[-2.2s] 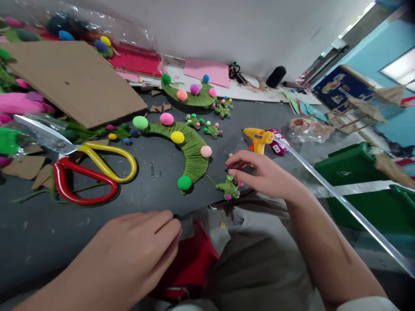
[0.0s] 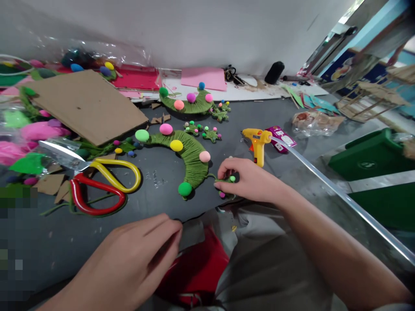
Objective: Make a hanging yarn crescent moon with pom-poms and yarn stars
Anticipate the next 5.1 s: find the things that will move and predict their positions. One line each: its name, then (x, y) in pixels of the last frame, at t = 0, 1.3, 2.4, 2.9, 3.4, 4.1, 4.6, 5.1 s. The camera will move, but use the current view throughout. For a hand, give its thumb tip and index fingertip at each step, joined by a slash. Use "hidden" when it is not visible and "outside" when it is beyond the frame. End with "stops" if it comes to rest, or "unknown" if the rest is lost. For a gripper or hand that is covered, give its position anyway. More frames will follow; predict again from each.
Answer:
small green yarn star with pom-poms: (226, 187) (206, 197) (206, 189) (206, 192) (205, 193) (202, 192) (202, 192) (206, 195)
right hand: (219, 185)/(223, 183) (199, 181)/(205, 180) (207, 180)/(199, 182) (218, 199)/(216, 185) (211, 187)/(208, 190) (209, 191)/(208, 197) (210, 192)/(209, 198) (232, 164)/(223, 156)

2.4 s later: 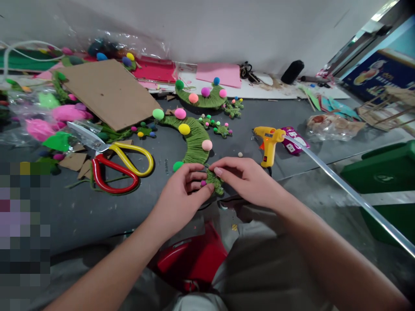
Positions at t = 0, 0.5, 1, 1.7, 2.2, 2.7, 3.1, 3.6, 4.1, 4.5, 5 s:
tiny beige pom-pom: (240, 155) (240, 155) (240, 155) (240, 155) (240, 155) (240, 155) (238, 154) (230, 156) (226, 155) (242, 163) hidden
left hand: (216, 183)/(205, 170) (215, 181)/(207, 171) (219, 185)/(210, 176) stops
right hand: (217, 170)/(208, 172) (226, 190)/(224, 177) (220, 178)/(217, 181) (218, 182)/(216, 187) (219, 182)/(217, 188) (242, 158)/(233, 150) (241, 155)/(236, 152) (234, 152)/(231, 151) (227, 155)/(226, 152) (240, 164)/(242, 167) (286, 148)/(282, 152)

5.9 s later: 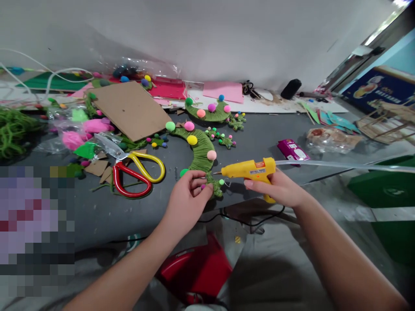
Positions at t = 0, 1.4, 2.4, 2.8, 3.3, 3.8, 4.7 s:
yellow hot glue gun: (255, 171) (257, 173) (260, 172) (261, 171) (262, 154) (264, 146) (261, 149)
left hand: (216, 184)/(206, 177) (218, 189)/(214, 182) stops
right hand: (245, 183)/(241, 179) (249, 188)/(246, 187) (253, 187)/(250, 185) (253, 186)/(252, 185) (253, 162)/(254, 164) (254, 150)/(257, 153) (248, 180)/(244, 182)

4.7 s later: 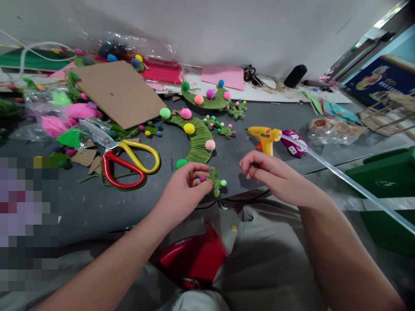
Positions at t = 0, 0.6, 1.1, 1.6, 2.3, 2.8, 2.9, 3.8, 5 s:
small green yarn star with pom-poms: (215, 181) (203, 179) (181, 175) (193, 180) (199, 182) (198, 183) stops
tiny beige pom-pom: hidden (211, 152) (205, 156) (205, 156) (202, 164) (199, 171) (199, 172) (196, 175) hidden
left hand: (218, 180)/(211, 172) (207, 175)/(202, 168) (186, 170)/(183, 164) (196, 176)/(192, 169) (202, 182)/(198, 173) (201, 181)/(197, 173) (201, 182)/(197, 173) (201, 183)/(197, 173) (202, 184)/(200, 175)
right hand: (249, 170)/(245, 172) (216, 152)/(207, 147) (207, 158)/(200, 154) (205, 160)/(200, 155) (205, 166)/(200, 162) (204, 172)/(198, 170) (203, 173)/(197, 173) (203, 174)/(195, 174) (203, 179)/(187, 176)

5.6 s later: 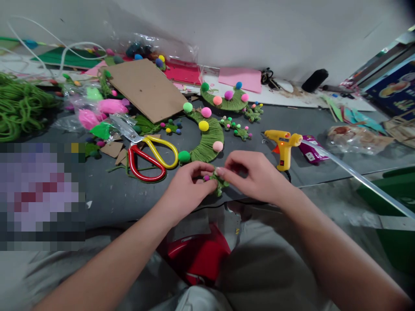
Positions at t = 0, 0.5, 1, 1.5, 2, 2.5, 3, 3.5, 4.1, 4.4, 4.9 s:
right hand: (220, 171)/(228, 174) (217, 176)/(224, 178) (225, 163)/(222, 166) (223, 169)/(220, 172) (225, 170)/(225, 173) (226, 173)/(220, 175) (226, 169)/(226, 172) (235, 144)/(244, 158) (235, 143)/(236, 149) (235, 157)/(222, 151) (222, 172)/(216, 170)

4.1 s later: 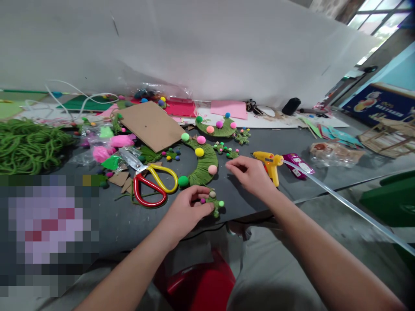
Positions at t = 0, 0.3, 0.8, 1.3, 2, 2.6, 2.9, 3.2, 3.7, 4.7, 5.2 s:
small green yarn star with pom-poms: (213, 203) (213, 202) (215, 204) (214, 205) (215, 203) (214, 201) (223, 190) (225, 190) (226, 193) (226, 193) hidden
tiny beige pom-pom: (212, 194) (211, 193) (213, 194) (211, 195) (212, 192) (210, 192) (219, 180) (221, 183) (221, 185) (221, 185) hidden
small pink pom-pom: hidden hidden hidden hidden hidden hidden hidden hidden hidden (127, 138) (200, 184)
left hand: (218, 205)/(212, 195) (216, 198)/(212, 193) (214, 199)/(212, 193) (209, 196)/(210, 191) (209, 196)/(210, 191) (209, 197)/(208, 191) (211, 198)/(208, 191) (211, 207)/(209, 195) (222, 224)/(226, 218) (126, 129)/(125, 135) (203, 184)/(206, 187)
right hand: (226, 166)/(228, 172) (226, 180)/(216, 175) (216, 195)/(212, 193) (216, 194)/(211, 195) (226, 209)/(220, 195) (218, 215)/(219, 197) (226, 203)/(227, 187) (230, 202)/(228, 187) (232, 206)/(226, 183) (218, 174)/(216, 174) (199, 201)/(195, 176)

